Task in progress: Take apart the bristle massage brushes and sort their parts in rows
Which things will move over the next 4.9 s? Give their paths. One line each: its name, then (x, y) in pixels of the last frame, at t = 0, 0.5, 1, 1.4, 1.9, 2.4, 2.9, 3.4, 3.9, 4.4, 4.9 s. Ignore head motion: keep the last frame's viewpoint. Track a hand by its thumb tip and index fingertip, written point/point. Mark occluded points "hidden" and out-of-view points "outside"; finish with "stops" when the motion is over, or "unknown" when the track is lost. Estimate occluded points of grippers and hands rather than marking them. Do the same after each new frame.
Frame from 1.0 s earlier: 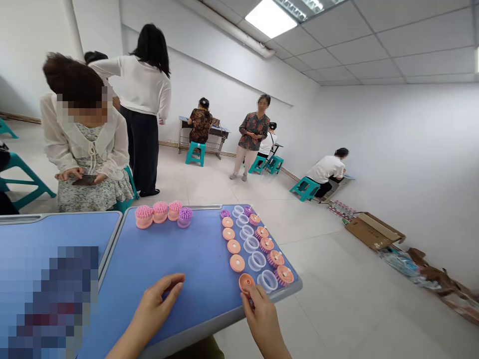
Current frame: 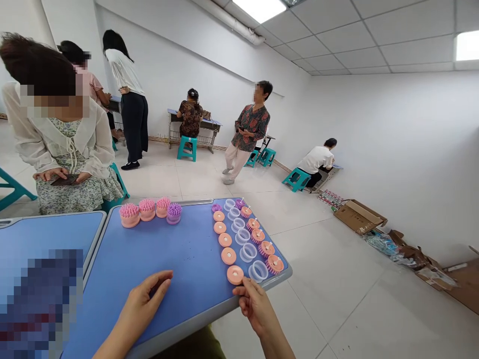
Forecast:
purple bristle brush head: (174, 210) (174, 210) (174, 210) (174, 210) (171, 212) (176, 238) (179, 285) (171, 283) (173, 289) (166, 286) (170, 289)
clear plastic ring: (174, 216) (174, 216) (174, 216) (174, 216) (171, 229) (168, 245) (169, 288) (160, 285) (163, 287) (159, 286) (164, 287)
purple round lid: (174, 220) (174, 220) (174, 220) (174, 220) (169, 233) (162, 250) (159, 290) (150, 286) stops
left hand: (169, 280)/(173, 275) (170, 281)/(173, 275) (169, 282)/(174, 276) (167, 285)/(176, 278) (166, 283)/(174, 277) (160, 279)/(158, 259) (162, 288)/(166, 277) (150, 276)/(158, 279) (159, 280)/(163, 281) (147, 276)/(155, 287) (153, 278)/(159, 282)
right hand: (242, 274)/(240, 283) (239, 281)/(246, 272) (235, 278)/(239, 269) (230, 283)/(238, 264) (164, 223)/(172, 203) (165, 243)/(173, 226) (170, 276)/(170, 281) (159, 310)/(159, 271) (160, 310)/(159, 270) (159, 303)/(153, 267) (158, 313)/(157, 272)

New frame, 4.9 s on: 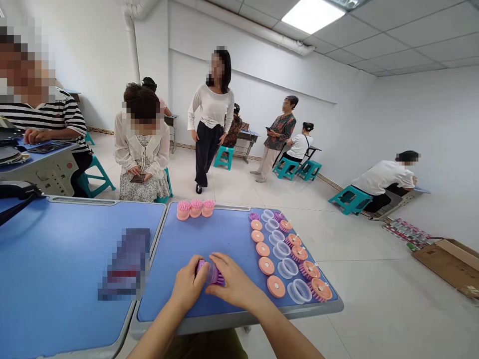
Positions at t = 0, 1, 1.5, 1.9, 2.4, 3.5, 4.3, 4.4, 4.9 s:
purple bristle brush head: (218, 275) (229, 242) (235, 210) stops
clear plastic ring: (210, 273) (204, 265) (205, 265) (206, 263) (210, 270) (232, 227) (222, 218) (221, 218) (231, 224)
purple round lid: (202, 269) (198, 264) (196, 261) (198, 261) (202, 266) stops
left hand: (204, 262)/(207, 267) (198, 254)/(201, 265) (199, 254)/(202, 264) (201, 254)/(203, 262) (203, 261)/(206, 263) (206, 259)/(204, 255) stops
right hand: (207, 291)/(207, 258) (222, 244)/(225, 239) (232, 209)/(235, 207) (229, 217)/(234, 209) (207, 269)/(204, 266) (229, 231)/(233, 222) (219, 222)/(224, 212) (219, 221)/(223, 212) (229, 228)/(235, 218)

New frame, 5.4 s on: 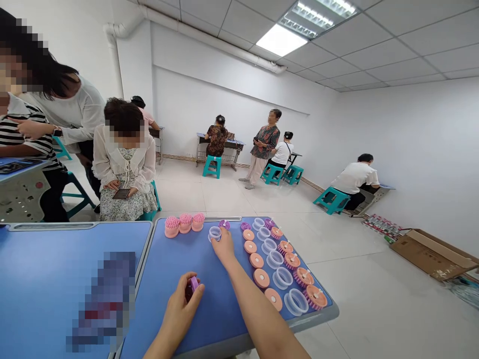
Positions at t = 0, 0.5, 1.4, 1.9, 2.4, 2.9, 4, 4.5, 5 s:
purple round lid: (193, 286) (195, 285) (194, 273) (214, 244) (206, 237) (198, 232) stops
pink bristle brush head: (198, 220) (198, 220) (198, 220) (194, 222) (189, 223) (185, 227) (194, 252) (202, 277) (201, 288)
peach round lid: (198, 227) (198, 227) (198, 227) (193, 229) (189, 230) (186, 234) (189, 262) (184, 294) (182, 296)
left hand: (201, 283)/(198, 276) (201, 284)/(198, 277) (197, 280)/(191, 268) (200, 226)/(205, 216) (189, 224)/(192, 219) (184, 229)/(190, 222) (191, 264)/(198, 239) (195, 300)/(188, 276) unknown
right hand: (214, 239)/(218, 227) (214, 239)/(214, 225) (202, 265)/(193, 268) (214, 239)/(213, 238) (206, 238)/(206, 229) (197, 233)/(196, 228) (201, 265)/(204, 249) (193, 288)/(198, 267) unknown

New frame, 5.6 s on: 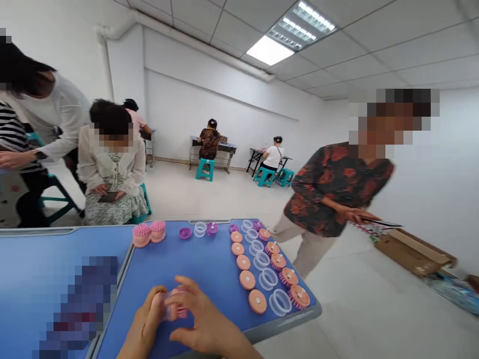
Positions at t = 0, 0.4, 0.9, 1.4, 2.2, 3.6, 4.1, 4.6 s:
pink bristle brush head: (180, 307) (190, 303) (213, 249) (214, 243) (217, 247) stops
clear plastic ring: (169, 305) (168, 303) (165, 298) (167, 296) (180, 296) (201, 252) (200, 242) (198, 242)
peach round lid: (160, 302) (158, 301) (154, 296) (158, 299) (170, 299) (159, 305) (161, 304) (162, 291)
left hand: (161, 296)/(170, 298) (161, 290)/(168, 299) (160, 287)/(165, 291) (164, 290)/(166, 291) (176, 302)/(177, 287) (158, 287)/(167, 294) (161, 287)/(168, 290) (167, 300)/(163, 278)
right hand: (168, 341)/(165, 296) (181, 319)/(174, 288) (207, 250)/(211, 247) (210, 244)/(217, 239) (179, 301)/(176, 289) (199, 258)/(200, 246) (200, 256)/(197, 241) (173, 279)/(160, 294)

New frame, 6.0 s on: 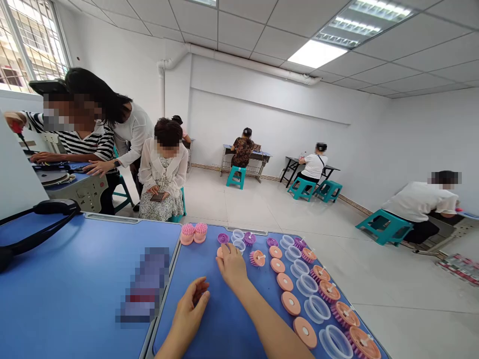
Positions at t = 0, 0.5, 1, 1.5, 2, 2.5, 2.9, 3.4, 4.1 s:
pink bristle brush head: (201, 229) (197, 230) (210, 242) (222, 280) (226, 291) (228, 297) (228, 303) (227, 304) (227, 309)
clear plastic ring: hidden hidden hidden (212, 287) (216, 291) (218, 295) (219, 300) (219, 304) (218, 308)
peach round lid: (199, 238) (200, 244) (202, 250) (204, 291) (208, 291) (210, 295) (210, 300) (210, 302) (208, 305)
left hand: (209, 292)/(207, 279) (207, 292)/(207, 284) (204, 288)/(199, 274) (213, 296)/(204, 272) (214, 294)/(209, 275) (217, 299)/(214, 279) (218, 303)/(216, 288) (216, 303)/(214, 297) (208, 292)/(212, 303)
right hand: (219, 257)/(218, 245) (197, 238)/(195, 222) (205, 248)/(209, 228) (212, 289)/(216, 267) (225, 281)/(220, 279) (232, 286)/(221, 288) (226, 297)/(220, 299) (225, 299)/(219, 297) (218, 323)/(219, 296)

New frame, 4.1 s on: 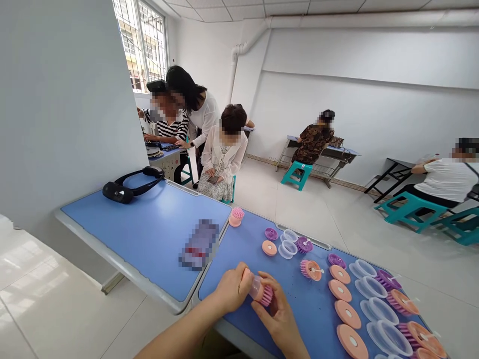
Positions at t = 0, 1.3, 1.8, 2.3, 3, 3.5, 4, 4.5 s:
pink bristle brush head: (266, 294) (267, 296) (269, 295) (272, 296) (274, 297) (317, 285) (319, 282) (319, 280)
clear plastic ring: (256, 288) (259, 290) (259, 289) (259, 288) (259, 287) (255, 278) (256, 279) (266, 292)
peach round lid: (247, 281) (250, 280) (250, 280) (251, 279) (250, 278) (248, 271) (248, 271) (257, 283)
left hand: (249, 270)/(250, 281) (252, 276)/(250, 285) (253, 275)/(251, 283) (255, 272)/(252, 280) (254, 268)/(252, 280) (253, 264)/(250, 277) (255, 267)/(251, 277) (263, 287)/(262, 279)
right hand: (255, 300)/(259, 279) (256, 298)/(257, 275) (255, 301)/(256, 275) (262, 295)/(260, 276) (262, 305)/(262, 274) (308, 282)/(311, 279) (312, 284)/(314, 282) (272, 284)/(260, 284)

